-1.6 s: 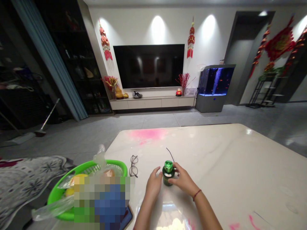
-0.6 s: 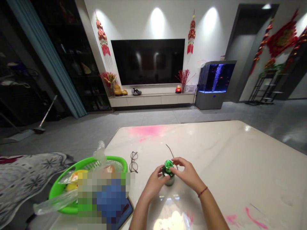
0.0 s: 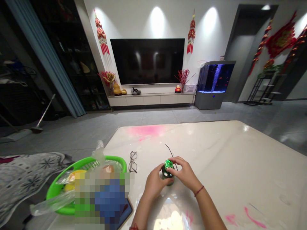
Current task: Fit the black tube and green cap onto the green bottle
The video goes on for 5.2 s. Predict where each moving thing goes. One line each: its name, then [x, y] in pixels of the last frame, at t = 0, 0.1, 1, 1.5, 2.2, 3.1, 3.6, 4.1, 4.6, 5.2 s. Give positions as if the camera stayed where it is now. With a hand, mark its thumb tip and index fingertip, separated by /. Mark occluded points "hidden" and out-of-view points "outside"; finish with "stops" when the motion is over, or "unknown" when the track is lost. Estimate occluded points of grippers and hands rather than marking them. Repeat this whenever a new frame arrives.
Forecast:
shiny green cap: [169, 165] [169, 165] [169, 165] [168, 165] [169, 165] [169, 165] [169, 163] [172, 160] [181, 160] [178, 167]
right hand: [169, 169]/[168, 162] [169, 169]/[168, 161] [166, 169]/[165, 159] [171, 170]/[172, 160] [166, 170]/[166, 158] [168, 172]/[168, 159] [167, 168]/[168, 157] [171, 163]/[171, 154] [180, 161]/[181, 153] [179, 163]/[179, 163]

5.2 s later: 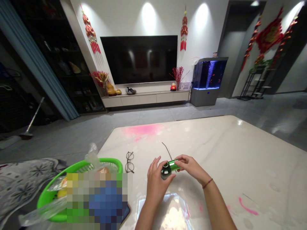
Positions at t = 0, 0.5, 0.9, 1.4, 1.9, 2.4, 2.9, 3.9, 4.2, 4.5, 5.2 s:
shiny green cap: [174, 165] [173, 164] [172, 163] [172, 163] [170, 163] [171, 161] [193, 160] [200, 168] stops
left hand: [172, 175]/[167, 162] [168, 169]/[166, 162] [169, 169]/[168, 165] [169, 169]/[168, 162] [168, 170]/[167, 160] [169, 169]/[168, 157] [168, 171]/[164, 157] [167, 175]/[161, 161] stops
right hand: [175, 161]/[175, 161] [175, 167]/[172, 161] [174, 169]/[172, 160] [173, 171]/[171, 161] [172, 172]/[168, 159] [171, 167]/[169, 158] [191, 163]/[193, 157] [177, 164]/[175, 161] [176, 166]/[176, 165] [177, 167]/[177, 167] [177, 170]/[178, 168]

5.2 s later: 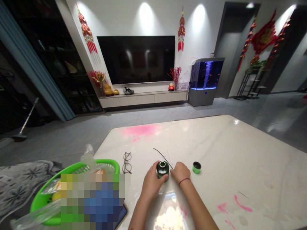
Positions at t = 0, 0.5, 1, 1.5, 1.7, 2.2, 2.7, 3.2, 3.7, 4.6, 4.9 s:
thin bent black tube: [163, 157] [162, 142] [165, 140] [174, 140] [178, 142] [186, 151] [186, 150] [182, 149] [169, 151] [162, 151] [162, 151]
left hand: [166, 176]/[159, 161] [165, 171]/[159, 158] [164, 167]/[164, 167] [162, 166]/[162, 167] [162, 167]/[162, 167] [162, 168]/[163, 167] [161, 169]/[160, 160] [162, 170]/[160, 164] stops
right hand: [174, 170]/[175, 168] [167, 162]/[169, 165] [166, 162]/[167, 165] [165, 160]/[165, 161] [169, 156]/[169, 157] [184, 148]/[184, 149] [193, 144]/[192, 145] [185, 145]/[184, 145] [166, 154]/[165, 154] [171, 168]/[168, 162] [175, 166]/[173, 166]

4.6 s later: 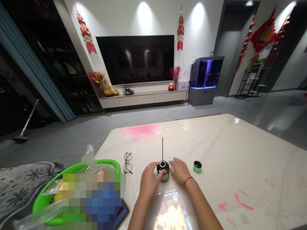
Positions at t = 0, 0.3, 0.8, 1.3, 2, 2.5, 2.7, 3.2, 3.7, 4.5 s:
right hand: [171, 168]/[169, 162] [176, 165]/[173, 165] [178, 153]/[179, 151] [177, 148]/[178, 146] [161, 162]/[157, 161] [161, 164]/[159, 164] [162, 165]/[160, 166] [162, 165]/[159, 166] [163, 165]/[159, 166] [165, 180]/[163, 164]

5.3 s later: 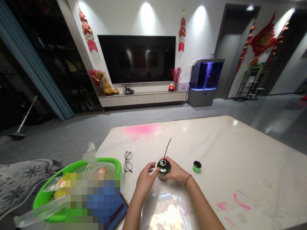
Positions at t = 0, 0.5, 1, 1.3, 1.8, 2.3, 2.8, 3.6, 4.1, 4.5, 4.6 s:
dark green glass bottle: [164, 169] [162, 166] [160, 157] [159, 152] [158, 147] [157, 140] stops
thin bent black tube: [166, 149] [168, 148] [167, 146] [166, 140] [163, 136] [162, 130] [162, 129] [162, 129] [163, 128] stops
left hand: [158, 168]/[156, 164] [157, 167]/[156, 165] [156, 165]/[156, 163] [157, 166]/[157, 163] [160, 167]/[161, 165] [160, 169]/[162, 167] [157, 168]/[157, 166] [156, 168]/[159, 171] [158, 167]/[162, 170] stops
right hand: [163, 180]/[160, 161] [159, 174]/[161, 160] [155, 162]/[161, 152] [153, 158]/[160, 147] [153, 152]/[160, 143] [152, 144]/[160, 137] [153, 144]/[159, 137] [153, 143]/[160, 137] stops

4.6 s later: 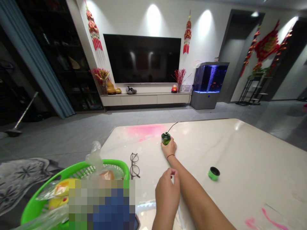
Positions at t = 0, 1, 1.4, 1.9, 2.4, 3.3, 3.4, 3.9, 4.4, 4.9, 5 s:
thin bent black tube: [172, 127] [171, 124] [171, 124] [169, 123] [169, 123] [168, 123] [168, 123] [166, 122] [165, 122] stops
left hand: [176, 173]/[179, 175] [175, 173]/[179, 175] [175, 172]/[178, 174] [174, 172]/[176, 174] [169, 171]/[172, 173] [169, 172]/[169, 176] [169, 172]/[169, 175] [169, 172]/[170, 175] [170, 171]/[171, 174] [171, 171]/[172, 176] [170, 172]/[170, 178]

